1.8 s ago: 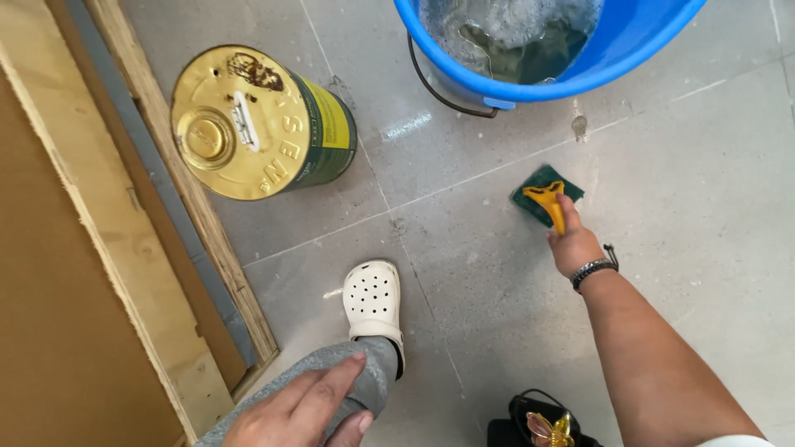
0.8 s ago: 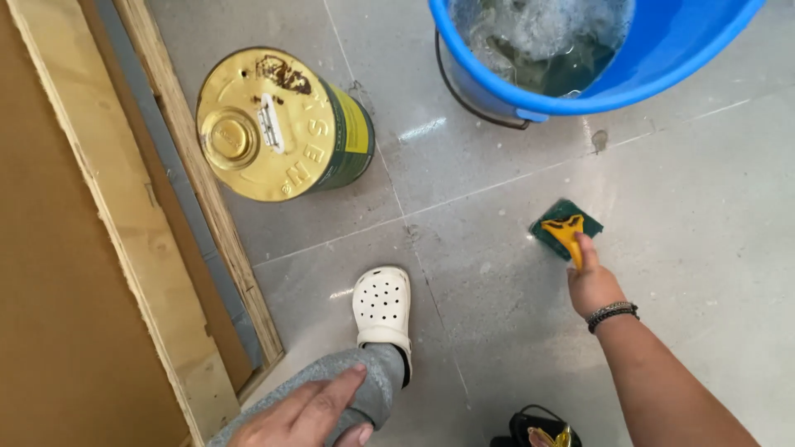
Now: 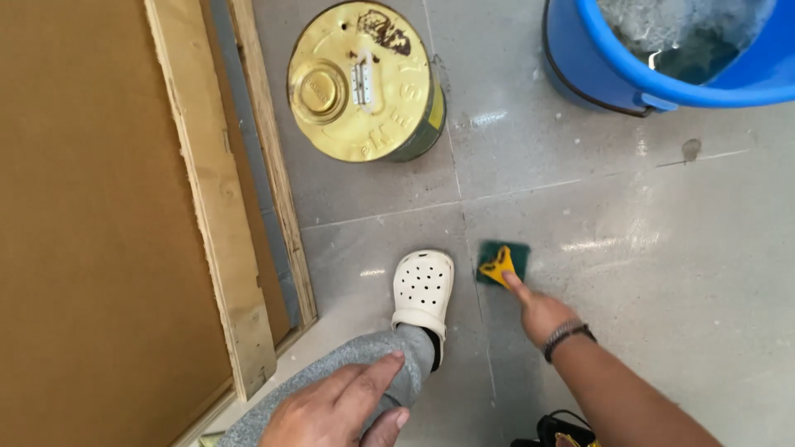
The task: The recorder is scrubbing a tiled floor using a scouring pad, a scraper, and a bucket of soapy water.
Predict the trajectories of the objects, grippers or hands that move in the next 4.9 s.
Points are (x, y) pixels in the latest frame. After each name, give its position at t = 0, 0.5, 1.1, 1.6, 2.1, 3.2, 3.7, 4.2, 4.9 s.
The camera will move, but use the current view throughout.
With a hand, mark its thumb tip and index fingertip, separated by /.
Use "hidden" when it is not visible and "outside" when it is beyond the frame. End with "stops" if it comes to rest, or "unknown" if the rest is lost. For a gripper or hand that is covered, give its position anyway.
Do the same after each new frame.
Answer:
green scouring pad: (503, 263) (495, 306) (508, 337) (565, 243) (535, 267) (589, 314) (601, 258) (599, 230) (689, 214)
yellow scraper: (503, 269) (497, 314) (511, 347) (567, 253) (540, 277) (591, 318) (603, 263) (604, 234) (698, 219)
left hand: (402, 415)/(396, 355) (412, 414)/(409, 351) (441, 421)/(439, 360) (457, 420)/(456, 361) (474, 413)/(472, 357) (464, 392)/(462, 335) (471, 384)/(471, 328) (537, 351)/(535, 301) (607, 322)/(603, 281)
right hand: (530, 291)/(502, 264) (505, 316)/(511, 324) (517, 359)/(546, 376) (577, 263)/(582, 277) (563, 317)/(547, 288) (606, 334)/(596, 316) (621, 292)/(615, 250) (626, 282)/(616, 245) (714, 251)/(709, 230)

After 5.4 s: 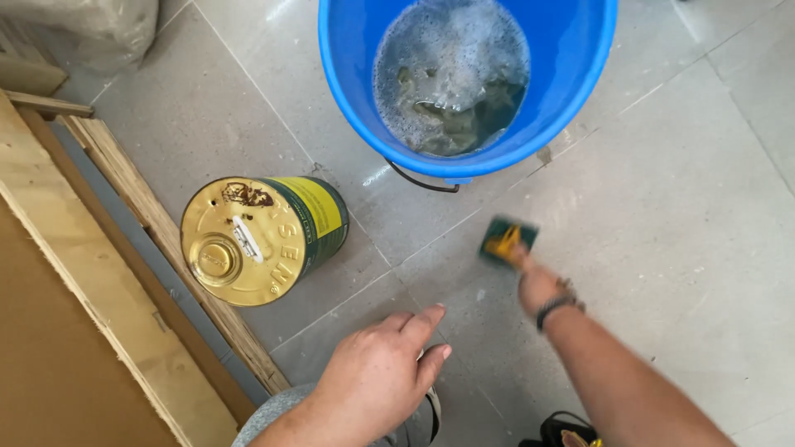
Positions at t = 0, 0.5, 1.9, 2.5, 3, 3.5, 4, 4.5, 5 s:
green scouring pad: (509, 240) (463, 333) stops
yellow scraper: (507, 247) (581, 294) outside (652, 380) (688, 379) (708, 350) (767, 308) (644, 335) (528, 337)
left hand: (445, 351)/(438, 309) (443, 354)/(437, 312) (500, 358)/(492, 321) (506, 378)/(495, 337) (511, 369)/(499, 329) (487, 357)/(477, 318) (435, 380)/(428, 334) (445, 397)/(435, 347) (439, 437)/(428, 386)
right hand: (523, 255)/(537, 263) (587, 312)/(581, 289) outside (640, 381)/(630, 381) (680, 390)/(677, 376) (700, 379)/(724, 354) (777, 346)/(789, 305) (662, 381)/(650, 333) (549, 355)/(553, 361)

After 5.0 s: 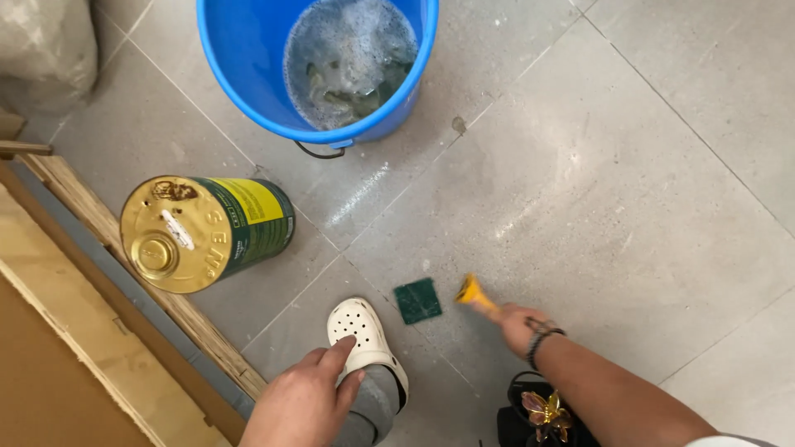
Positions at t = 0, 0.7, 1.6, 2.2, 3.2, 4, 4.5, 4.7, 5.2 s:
green scouring pad: (417, 300) (417, 300) (608, 200) (632, 231) (625, 210) (443, 251) (465, 259) (437, 240) (444, 238)
yellow scraper: (477, 297) (613, 248) (608, 213) (633, 240) (621, 221) (427, 264) (449, 271) (419, 251) (424, 251)
left hand: (359, 374)/(352, 335) (358, 365)/(350, 325) (359, 363)/(355, 322) (374, 351)/(368, 311) (356, 360)/(352, 319) (321, 379)/(317, 338) (321, 382)/(316, 341) (322, 376)/(314, 342) (321, 388)/(316, 347)
right hand: (495, 308)/(505, 316) (615, 273)/(635, 238) (612, 245)/(615, 216) (646, 268)/(656, 228) (618, 259)/(640, 219) (454, 284)/(425, 269) (461, 293)/(448, 280) (441, 279)/(419, 260) (450, 281)/(436, 270)

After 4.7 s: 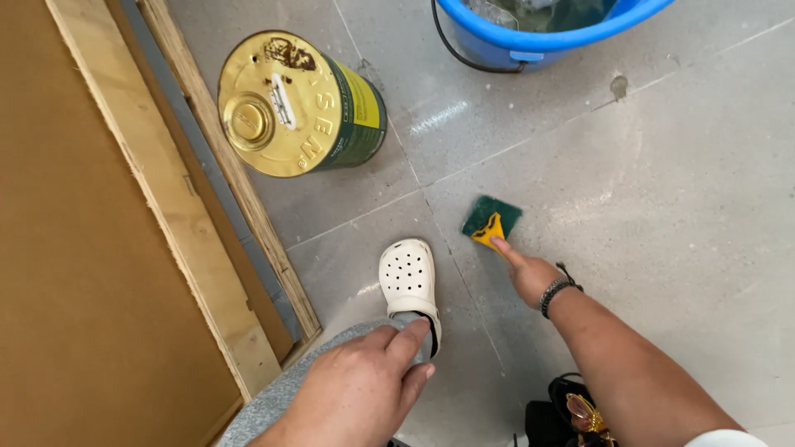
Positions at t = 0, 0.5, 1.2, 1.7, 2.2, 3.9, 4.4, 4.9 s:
green scouring pad: (492, 221) (499, 221) (582, 229) (478, 120) (473, 154) stops
yellow scraper: (492, 235) (500, 237) (579, 252) (488, 130) (507, 173) (375, 247) (375, 247) hidden
left hand: (423, 373)/(414, 328) (419, 387)/(415, 335) (409, 396)/(402, 342) (438, 395)/(431, 342) (472, 380)/(468, 322) outside/(370, 437) outside outside/(546, 440)
right hand: (517, 275)/(497, 247) (530, 281)/(513, 263) (585, 288)/(583, 263) (510, 192)/(500, 162) (522, 223)/(521, 170) unknown

